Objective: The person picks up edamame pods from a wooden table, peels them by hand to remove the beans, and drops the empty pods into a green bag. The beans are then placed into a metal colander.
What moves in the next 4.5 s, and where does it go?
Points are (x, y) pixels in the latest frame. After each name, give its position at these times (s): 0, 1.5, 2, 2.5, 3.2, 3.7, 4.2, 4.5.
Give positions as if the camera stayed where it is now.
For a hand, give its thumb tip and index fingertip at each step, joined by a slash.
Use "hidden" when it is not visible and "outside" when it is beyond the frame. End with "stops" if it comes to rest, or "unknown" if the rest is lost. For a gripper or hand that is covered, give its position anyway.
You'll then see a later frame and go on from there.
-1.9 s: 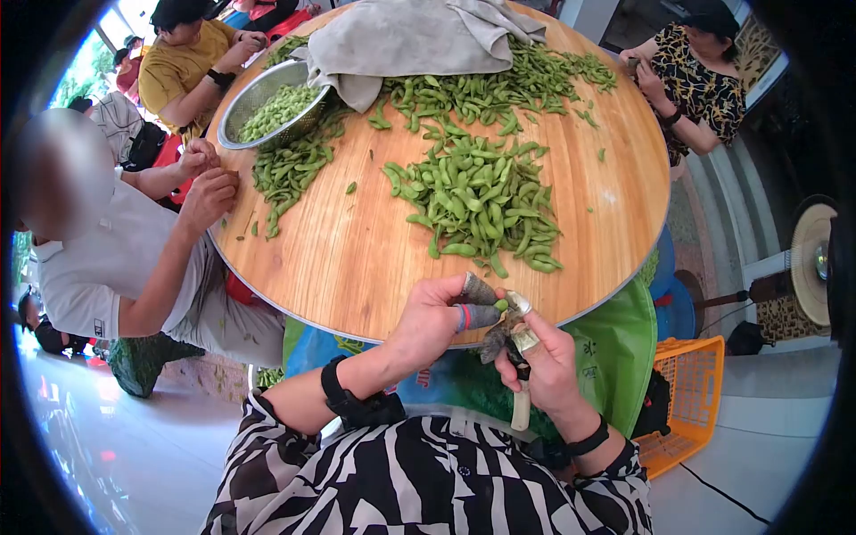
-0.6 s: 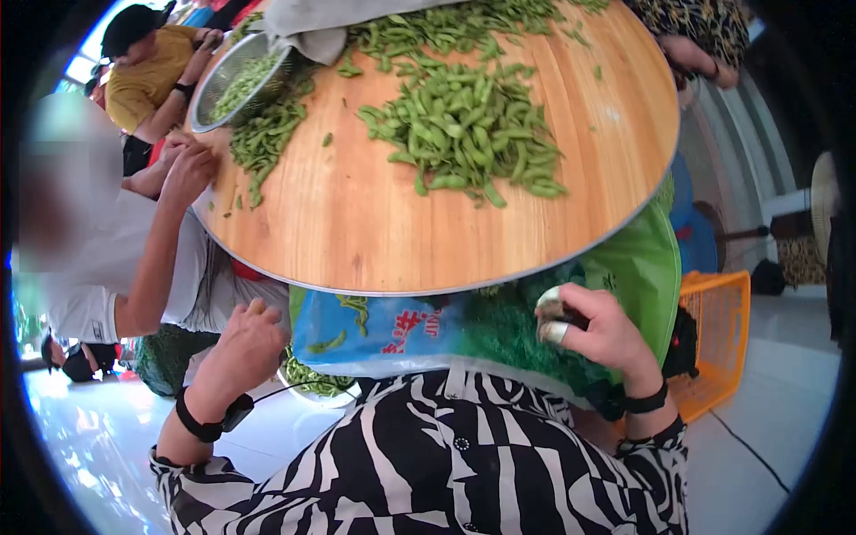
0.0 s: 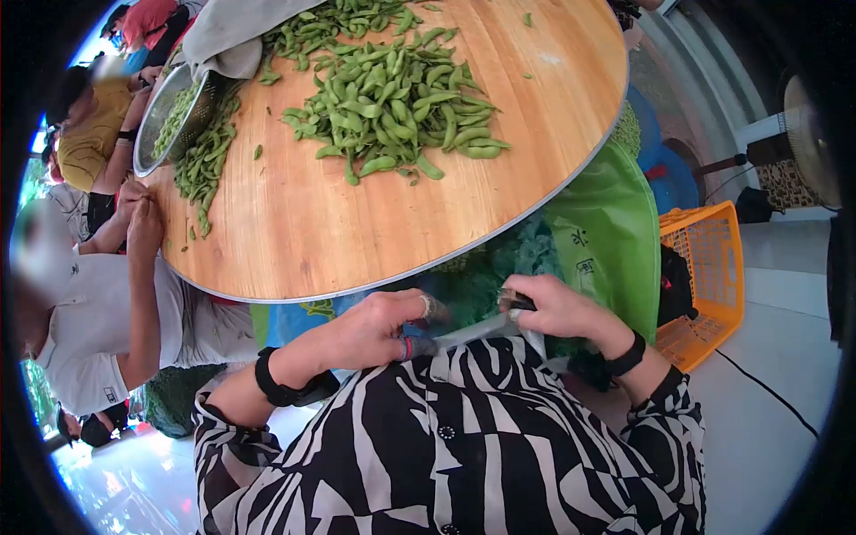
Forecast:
small knife with cream handle and black tape: (519, 304) (466, 282) (483, 285) (490, 303) (492, 302) (474, 243) (493, 256) (478, 254)
green edamame pod: hidden (409, 193) (423, 207) (432, 229) (420, 229) (433, 247) (428, 233) (428, 251)
left hand: (413, 348)/(442, 321) (396, 200)/(407, 189) (407, 215)/(417, 196) (414, 240)/(417, 211) (404, 229)/(417, 219) (410, 245)/(425, 232) (418, 257)/(427, 232) (414, 262)/(414, 225)
right hand: (518, 318)/(510, 308) (440, 218)/(409, 180) (455, 221)/(420, 198) (468, 228)/(429, 205) (464, 232)/(430, 208) (451, 251)/(448, 226) (472, 263)/(466, 243) (448, 266)/(450, 244)

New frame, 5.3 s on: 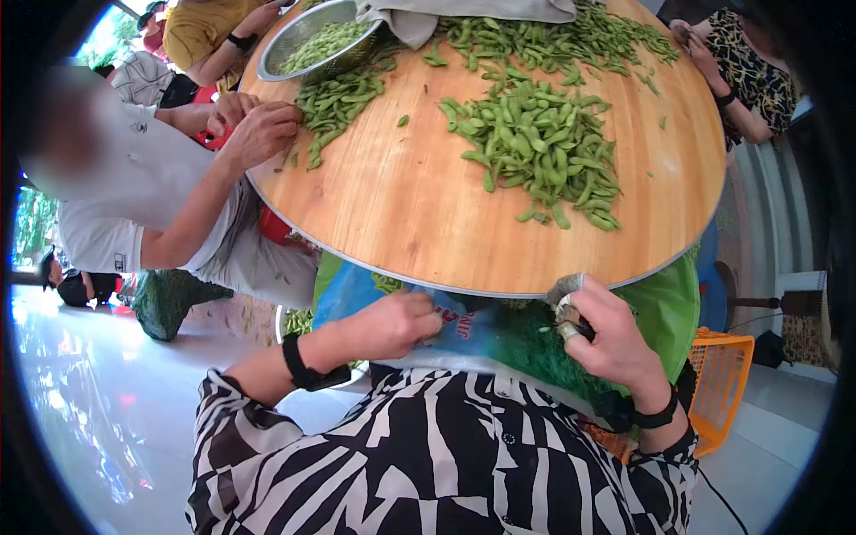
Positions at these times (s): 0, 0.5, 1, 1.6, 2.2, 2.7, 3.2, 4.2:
small knife with cream handle and black tape: (578, 325) (605, 333) (600, 334) (595, 322) (607, 337) (618, 346) (603, 344) (615, 300)
green edamame pod: hidden hidden hidden (501, 164) (589, 240) (600, 255) (590, 247) (578, 286)
left hand: (417, 336)/(432, 329) (292, 329)/(299, 324) (438, 140)/(445, 132) (492, 176)/(493, 171) (573, 248)/(581, 230) (582, 241)/(601, 240) (585, 263)/(590, 242) (560, 289)/(566, 285)
right hand: (576, 329)/(576, 314) (604, 285)/(588, 282) (607, 278)/(579, 262) (603, 271)/(573, 239) (614, 270)/(590, 229) (622, 281)/(604, 249) (608, 277)/(589, 243) (604, 295)/(610, 278)

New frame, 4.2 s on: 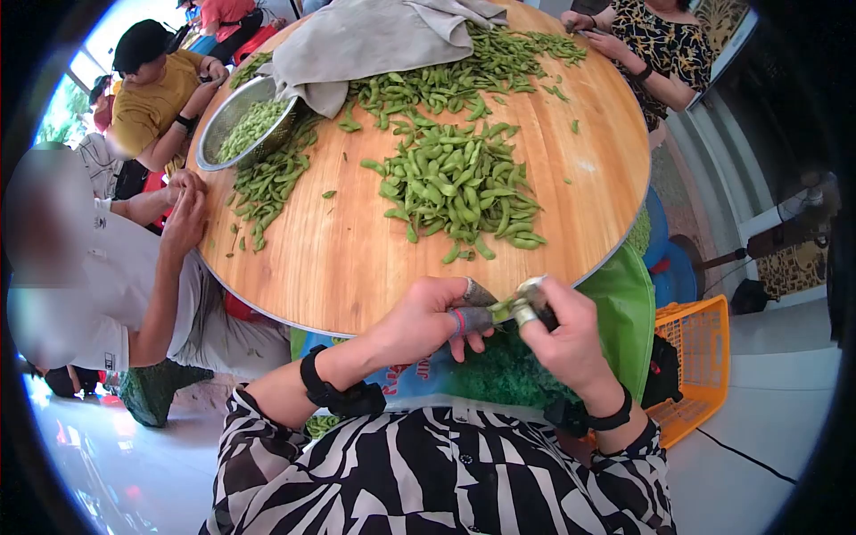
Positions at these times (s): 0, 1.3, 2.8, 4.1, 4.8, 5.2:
small knife with cream handle and black tape: (542, 314) (526, 337) (544, 350) (515, 348) (527, 328) (554, 349)
green edamame pod: hidden (453, 254) (468, 247) (485, 276) (508, 313) hidden
left hand: (486, 317)/(494, 312) (488, 323)/(487, 326) (435, 265)/(452, 254) (475, 279)/(483, 269) (504, 303)/(510, 307) (505, 317)/(515, 305)
right hand: (530, 312)/(532, 296) (493, 343)/(500, 320) (545, 302)/(520, 298) (508, 303)/(489, 267) (524, 328)/(513, 294) (537, 352)/(539, 336)

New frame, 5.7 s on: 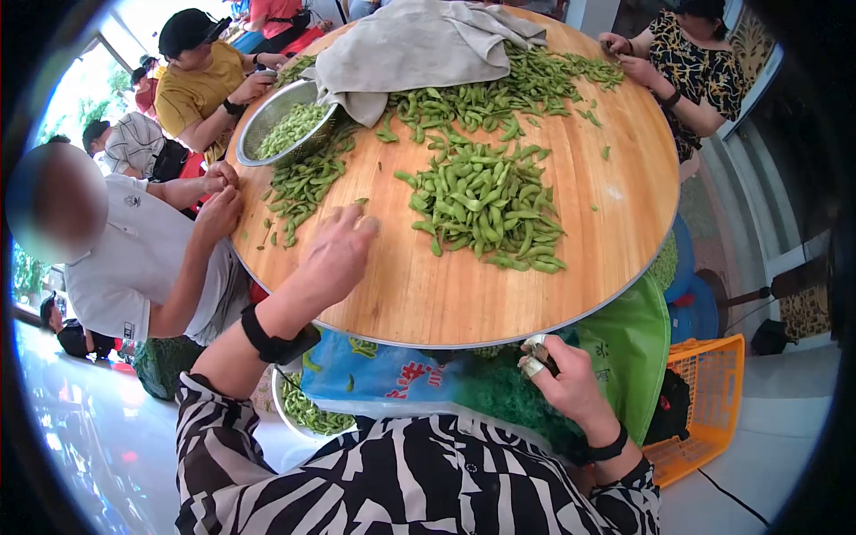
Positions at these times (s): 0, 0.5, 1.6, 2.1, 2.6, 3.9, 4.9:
small knife with cream handle and black tape: (547, 364) (546, 372) (534, 369) (539, 364) (547, 349) (532, 369) (547, 320)
green edamame pod: hidden hidden hidden hidden (477, 255) (515, 287) (521, 305)
left hand: (348, 247)/(362, 232) (449, 231)/(456, 213) (325, 280)/(324, 268) (418, 229)/(435, 217) (464, 261)/(466, 240) (490, 309)/(509, 282) (493, 319)/(509, 299)
right hand: (527, 365)/(530, 351) (545, 348)/(526, 320) (525, 334)/(509, 307) (536, 326)/(512, 307) (540, 300)/(512, 272) (536, 304)/(512, 284) (525, 317)/(541, 293)

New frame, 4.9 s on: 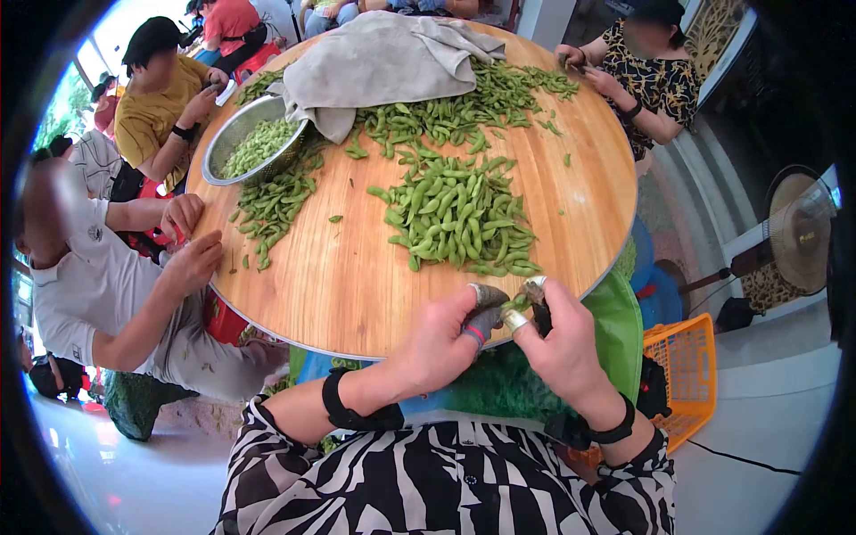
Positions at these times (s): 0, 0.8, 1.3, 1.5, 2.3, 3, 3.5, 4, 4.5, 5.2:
small knife with cream handle and black tape: (540, 317) (527, 333) (531, 354) (529, 359) (529, 351) (536, 367) (528, 355) (525, 358) (530, 364) (529, 381)
green edamame pod: (514, 306) (514, 337) (511, 354) (512, 352) hidden hidden hidden hidden hidden hidden
green edamame pod: hidden hidden hidden hidden hidden hidden (499, 280) (497, 289) (499, 302) (496, 314)
left hand: (488, 323)/(501, 303) (500, 350)/(510, 337) (497, 362)/(497, 347) (498, 362)/(501, 349) (371, 382)/(369, 371) (411, 210)/(407, 196) (487, 294)/(484, 276) (488, 301)/(484, 277) (487, 307)/(481, 286) (461, 333)/(486, 300)
right hand: (519, 317)/(531, 294) (523, 348)/(527, 325) (523, 359)/(528, 343) (522, 367)/(531, 352) (515, 357)/(516, 346) (528, 337)/(510, 323) (526, 308)/(501, 284) (519, 313)/(495, 284) (521, 317)/(495, 296) (518, 327)/(490, 308)

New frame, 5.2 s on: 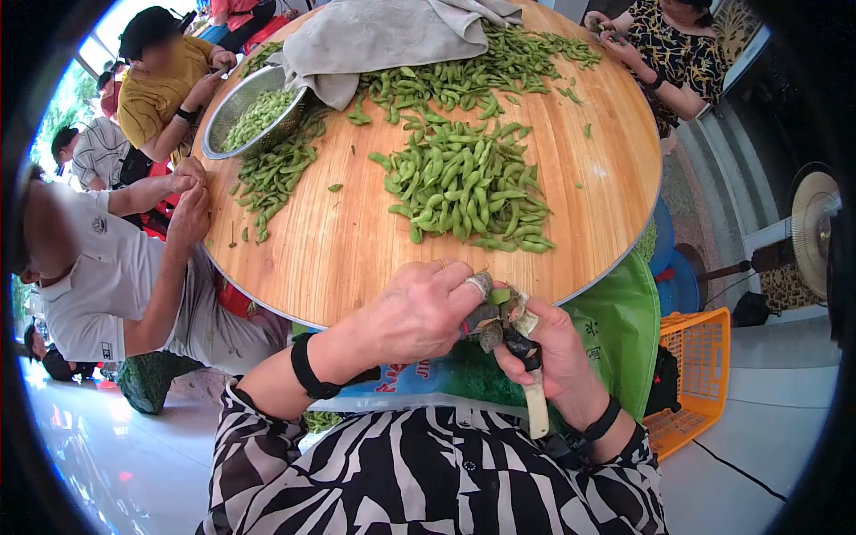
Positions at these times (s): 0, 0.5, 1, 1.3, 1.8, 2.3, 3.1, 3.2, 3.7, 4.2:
small knife with cream handle and black tape: (531, 373) (542, 366) (551, 337) (535, 311) (533, 330) (532, 350) (537, 364) (531, 358) (516, 357) (511, 361)
green edamame pod: (499, 296) (502, 299) (508, 315) (508, 311) (515, 332) hidden hidden hidden hidden hidden
left hand: (461, 314)/(488, 280) (484, 285)/(489, 308) (498, 306)/(502, 325) (496, 300)/(497, 325) (496, 332)/(499, 347) (357, 402)/(366, 389) (434, 217)/(428, 206) (436, 231)/(435, 217) (481, 290)/(478, 268) (477, 294)/(476, 274)
right hand: (522, 312)/(493, 288) (520, 320)/(502, 301) (515, 310)/(519, 297) (502, 325)/(525, 309) (518, 341)/(526, 323) (513, 357)/(515, 342) (534, 320)/(509, 310) (530, 312)/(502, 299) (521, 300)/(500, 280) (501, 312)/(484, 288)

